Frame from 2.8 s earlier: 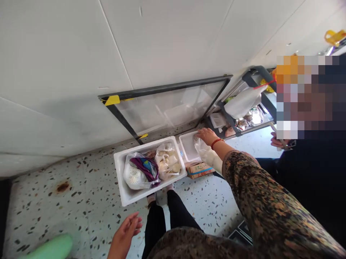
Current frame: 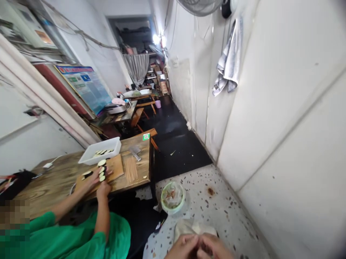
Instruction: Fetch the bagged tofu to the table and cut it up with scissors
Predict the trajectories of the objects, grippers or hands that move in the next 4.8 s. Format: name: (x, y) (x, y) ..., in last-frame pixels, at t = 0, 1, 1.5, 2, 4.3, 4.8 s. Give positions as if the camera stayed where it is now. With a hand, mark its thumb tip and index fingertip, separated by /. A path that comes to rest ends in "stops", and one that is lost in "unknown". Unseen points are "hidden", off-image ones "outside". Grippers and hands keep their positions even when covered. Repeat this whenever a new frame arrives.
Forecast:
white tofu in clear plastic bag: (195, 230) (175, 139) (173, 118) (163, 108) hidden (153, 84)
left hand: (199, 236)/(201, 254) (181, 139)/(181, 144) (173, 119)/(176, 123) (164, 110)/(166, 114) unknown
right hand: (195, 254)/(196, 254) (199, 141)/(196, 143) (185, 120)/(185, 124) (173, 113)/(173, 116) (159, 88)/(159, 89) unknown

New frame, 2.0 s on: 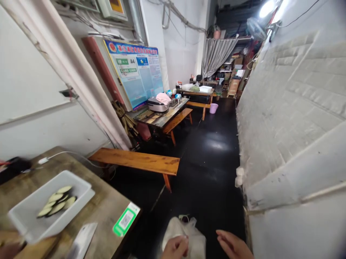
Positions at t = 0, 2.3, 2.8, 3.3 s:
white tofu in clear plastic bag: (185, 237) hidden (222, 80) (220, 77)
right hand: (220, 241)/(214, 235) (229, 88)/(227, 89) unknown

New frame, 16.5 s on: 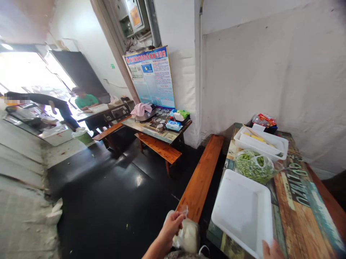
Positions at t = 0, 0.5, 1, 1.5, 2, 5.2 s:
white tofu in clear plastic bag: (184, 235) (173, 232) outside outside hidden hidden
shallow white plastic tray: (243, 212) (235, 207) (238, 201) stops
left hand: (186, 213)/(184, 220) (168, 222)/(170, 225) unknown
right hand: (265, 239)/(266, 236) (246, 241)/(250, 239) outside unknown

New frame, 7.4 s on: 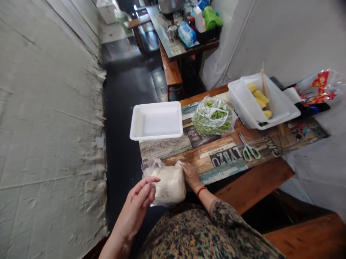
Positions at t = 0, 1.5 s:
white tofu in clear plastic bag: (167, 184) (164, 118)
left hand: (151, 183)/(160, 181) (151, 148)/(143, 145)

